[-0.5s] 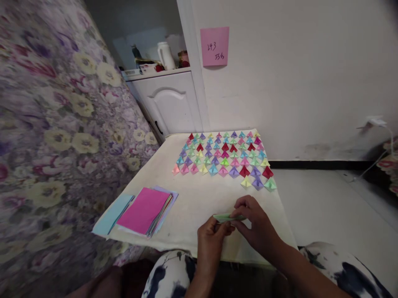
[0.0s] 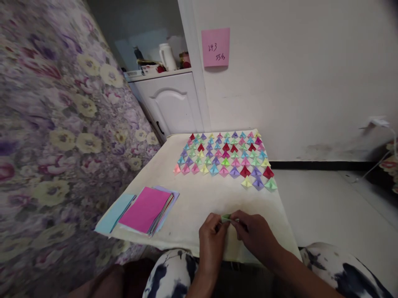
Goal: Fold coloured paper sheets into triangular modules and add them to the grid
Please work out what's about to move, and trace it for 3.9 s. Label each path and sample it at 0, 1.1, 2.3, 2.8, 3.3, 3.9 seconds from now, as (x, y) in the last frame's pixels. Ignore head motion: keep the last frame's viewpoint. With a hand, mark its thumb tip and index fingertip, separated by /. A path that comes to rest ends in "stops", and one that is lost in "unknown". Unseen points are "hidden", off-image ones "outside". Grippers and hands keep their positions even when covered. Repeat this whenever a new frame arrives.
light green folded paper: (226, 219) (230, 217) (229, 219) (231, 222) stops
left hand: (228, 221)/(228, 230) (227, 219)/(228, 223) (232, 220)/(234, 224) (232, 219)/(235, 226) (236, 224)/(236, 229) (236, 226)/(234, 234)
right hand: (234, 222)/(230, 224) (235, 223)/(242, 227) (231, 214)/(236, 221) (231, 217)/(236, 221) (232, 213)/(238, 220) (233, 209)/(240, 217)

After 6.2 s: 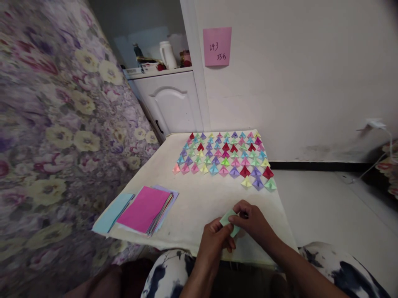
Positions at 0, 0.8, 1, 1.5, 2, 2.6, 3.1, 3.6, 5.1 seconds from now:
light green folded paper: (229, 221) (225, 217) (224, 217) (224, 216) (227, 216) (226, 212) (232, 189) (234, 185) (230, 187)
left hand: (234, 223)/(234, 227) (225, 220)/(230, 222) (220, 219)/(228, 221) (221, 214)/(227, 220) (227, 217)/(230, 220) (230, 216)/(230, 219) (234, 193)/(231, 199) (236, 187)/(235, 191) (227, 183)/(227, 185)
right hand: (231, 218)/(235, 218) (234, 222)/(226, 221) (235, 221)/(225, 221) (234, 219)/(228, 216) (230, 218)/(232, 220) (230, 214)/(233, 220) (231, 183)/(236, 190) (235, 177)/(238, 181) (235, 179)/(234, 182)

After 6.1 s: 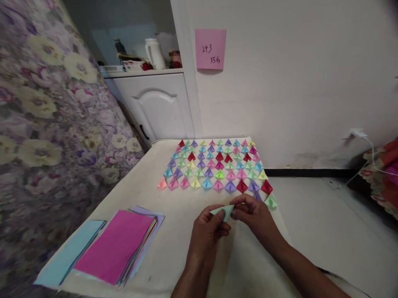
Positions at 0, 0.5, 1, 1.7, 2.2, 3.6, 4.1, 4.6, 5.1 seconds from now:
left hand: (225, 210)/(223, 207) (227, 212)/(225, 211) (226, 212)/(225, 211) (227, 213)/(224, 213) (226, 213)/(224, 214) (230, 214)/(229, 219) stops
right hand: (232, 212)/(232, 206) (232, 213)/(233, 202) (231, 213)/(234, 204) (230, 214)/(236, 208) (230, 210)/(236, 209) (231, 209)/(232, 214) (231, 210)/(234, 215) (233, 212)/(232, 213) (234, 214)/(230, 212)

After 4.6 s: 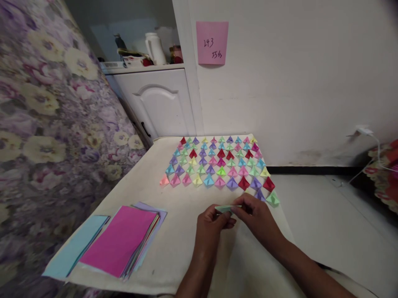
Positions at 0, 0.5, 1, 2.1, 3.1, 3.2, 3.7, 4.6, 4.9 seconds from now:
light green folded paper: (226, 209) (227, 209) (227, 209) (231, 205) (232, 207) (233, 206) (235, 209) (231, 210) (231, 210)
left hand: (231, 212)/(231, 213) (232, 212)/(231, 213) (231, 214)/(231, 215) (228, 210)/(232, 205) (231, 210)/(228, 213) (232, 211)/(229, 215) (237, 212)/(236, 221) (236, 213)/(236, 219) (237, 213)/(237, 218)
right hand: (235, 208)/(234, 209) (236, 210)/(232, 208) (237, 212)/(235, 211) (234, 212)/(237, 218) (236, 210)/(232, 200) (236, 210)/(236, 210) (237, 205)/(240, 209) (238, 208)/(236, 204) (237, 210)/(236, 207)

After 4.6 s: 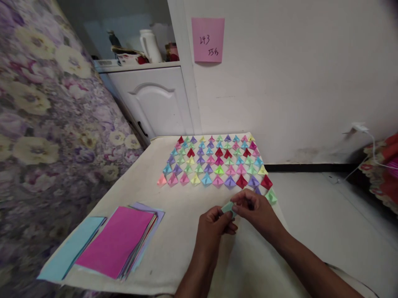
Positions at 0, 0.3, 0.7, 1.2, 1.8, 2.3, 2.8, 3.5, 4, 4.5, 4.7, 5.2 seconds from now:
light green folded paper: (228, 209) (228, 209) (227, 208) (223, 207) (219, 204) (229, 210) (231, 213) (231, 212) (230, 212) (225, 210) (225, 211) (228, 205)
left hand: (233, 211)/(233, 217) (234, 212)/(234, 217) (234, 213)/(233, 216) (229, 213)/(229, 213) (219, 203)/(221, 209) (232, 212)/(231, 217) (233, 216)/(231, 219) (232, 214)/(230, 205) (232, 213)/(230, 209) (230, 211)/(225, 214) (229, 212)/(224, 211) (228, 209)/(224, 203)
right hand: (235, 207)/(233, 202) (234, 209)/(233, 206) (233, 209)/(234, 212) (231, 213)/(224, 216) (232, 216)/(217, 214) (232, 205)/(232, 205) (233, 204)/(236, 210) (231, 206)/(231, 210) (230, 209)/(230, 212) (231, 212)/(230, 212) (231, 213)/(228, 213) (230, 208)/(230, 208)

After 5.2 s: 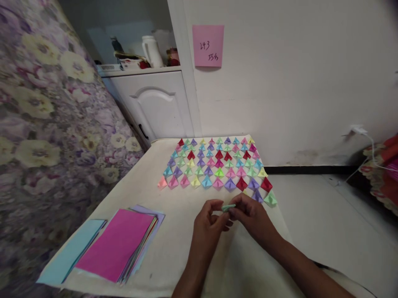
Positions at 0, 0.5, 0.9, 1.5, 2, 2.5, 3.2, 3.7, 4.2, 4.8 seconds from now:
left hand: (228, 211)/(224, 205) (221, 207)/(227, 209) (223, 208)/(226, 214) (221, 207)/(227, 210) (221, 212)/(224, 212) (222, 213)/(224, 211) (222, 214)/(225, 212) (222, 215)/(225, 213) (223, 213)/(225, 211) (223, 215)/(227, 211)
right hand: (230, 210)/(230, 210) (230, 211)/(231, 211) (230, 215)/(228, 215) (230, 209)/(233, 210) (230, 213)/(229, 211) (230, 213)/(228, 213) (232, 214)/(230, 219) (231, 216)/(233, 219) (229, 216)/(231, 215) (230, 214)/(235, 211)

